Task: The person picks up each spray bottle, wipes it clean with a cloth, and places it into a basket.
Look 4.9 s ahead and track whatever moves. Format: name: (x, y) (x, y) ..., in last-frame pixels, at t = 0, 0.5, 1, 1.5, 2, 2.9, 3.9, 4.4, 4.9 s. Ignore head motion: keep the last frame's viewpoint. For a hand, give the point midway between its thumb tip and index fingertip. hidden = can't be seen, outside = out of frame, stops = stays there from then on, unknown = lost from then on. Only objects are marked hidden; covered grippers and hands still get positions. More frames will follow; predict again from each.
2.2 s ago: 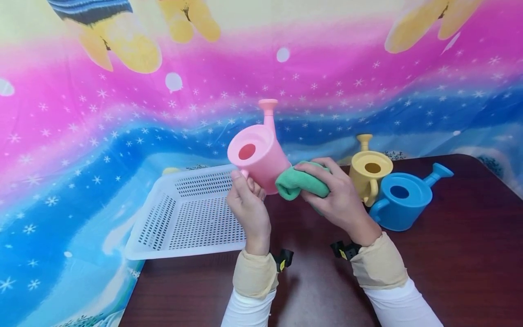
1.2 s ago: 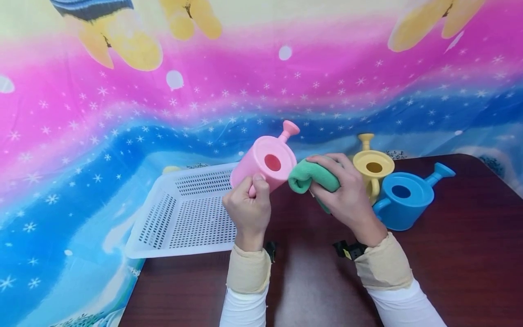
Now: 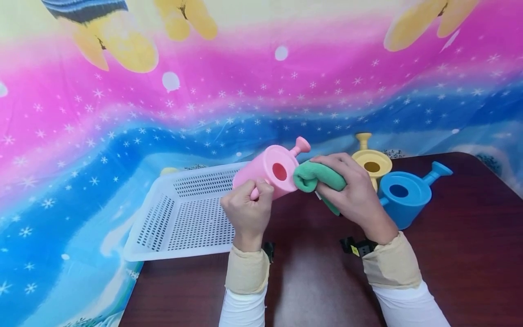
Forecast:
pink watering can: (266, 174) (269, 176) (276, 178) (290, 190) (290, 192) (286, 186) (267, 171) (255, 166) (258, 168)
green cloth: (319, 178) (320, 175) (325, 171) (327, 168) (319, 172) (316, 178) (314, 179) (318, 179) (313, 182)
left hand: (260, 193) (269, 194) (277, 197) (289, 200) (284, 197) (272, 190) (241, 183) (225, 189) (234, 189)
right hand: (318, 173) (318, 171) (323, 167) (327, 162) (318, 171) (315, 183) (315, 180) (318, 181) (307, 182)

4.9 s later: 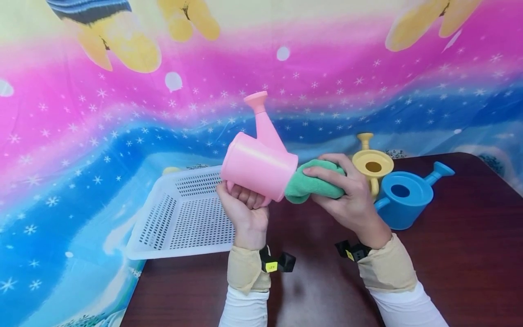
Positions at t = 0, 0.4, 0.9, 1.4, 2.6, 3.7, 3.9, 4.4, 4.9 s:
pink watering can: (260, 167) (265, 168) (263, 167) (256, 168) (251, 166) (255, 164) (258, 165) (259, 168) (260, 179)
green cloth: (314, 182) (323, 173) (319, 172) (309, 178) (299, 190) (304, 188) (307, 186) (315, 179) (326, 173)
right hand: (309, 182) (320, 172) (317, 169) (306, 177) (292, 189) (297, 187) (301, 185) (312, 176) (325, 169)

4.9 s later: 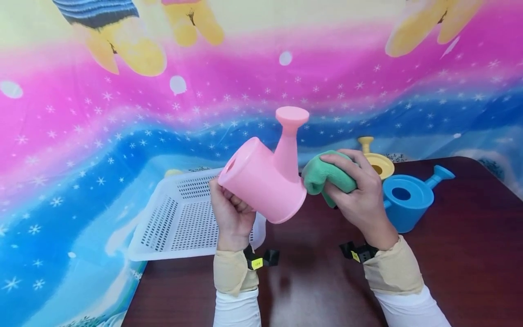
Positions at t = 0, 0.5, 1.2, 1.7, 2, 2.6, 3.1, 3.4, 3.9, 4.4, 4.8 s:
pink watering can: (263, 180) (271, 190) (292, 211) (313, 223) (319, 227) (312, 224) (305, 216) (299, 207) (297, 200) (284, 185) (270, 176)
green cloth: (328, 174) (329, 179) (323, 182) (320, 169) (321, 172) (335, 171) (343, 170) (346, 167) (341, 168) (354, 171) (348, 166)
left hand: (230, 187) (242, 172) (263, 183) (281, 194) (285, 199) (283, 197) (279, 190) (272, 186) (269, 185) (254, 177) (239, 184)
right hand: (327, 170) (321, 176) (308, 186) (316, 180) (320, 179) (338, 172) (347, 166) (351, 167) (347, 169) (349, 163) (351, 163)

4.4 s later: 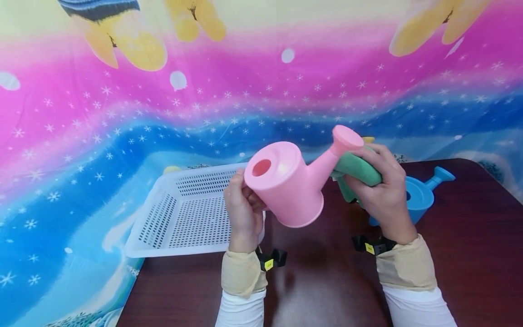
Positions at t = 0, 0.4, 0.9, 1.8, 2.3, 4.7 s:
pink watering can: (284, 183) (270, 174) (241, 173) (233, 206) (234, 212) (234, 210)
blue watering can: (418, 199) (418, 199) (418, 199) (418, 199) (418, 199) (403, 201)
left hand: (255, 175) (239, 182) (221, 180) (224, 201) (227, 215) (384, 214)

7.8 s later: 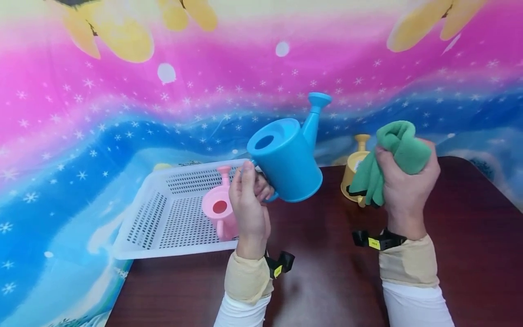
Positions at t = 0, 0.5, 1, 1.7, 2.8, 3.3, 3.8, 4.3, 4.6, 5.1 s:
blue watering can: (285, 160) (283, 166) (292, 172) (295, 174) (292, 171) (281, 165) (275, 162) stops
green cloth: (394, 156) (365, 161) (354, 165) (348, 171) (344, 176) (335, 179) (330, 179) stops
left hand: (254, 174) (251, 176) (264, 180) (263, 184) (262, 185) (251, 184) (245, 185) (242, 185) (245, 184) (249, 183)
right hand: (392, 142) (362, 146) (354, 146) (342, 159) (334, 168) (326, 173) (321, 175) stops

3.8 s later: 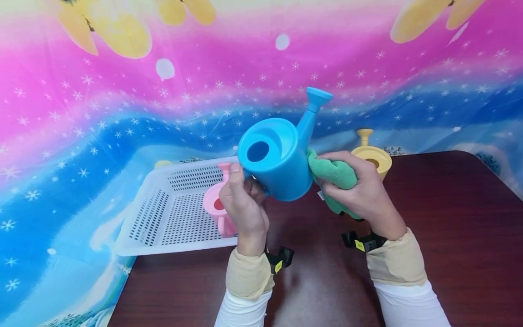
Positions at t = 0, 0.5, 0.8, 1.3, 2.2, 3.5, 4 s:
blue watering can: (275, 159) (273, 159) (272, 158) (274, 158) (281, 160) (273, 157) (266, 154)
green cloth: (332, 175) (330, 176) (329, 176) (328, 176) (332, 171) (322, 177) (319, 178)
left hand: (245, 182) (242, 182) (245, 182) (249, 180) (259, 178) (253, 178) (248, 181)
right hand: (323, 171) (321, 172) (320, 173) (320, 172) (323, 169) (313, 177) (310, 176)

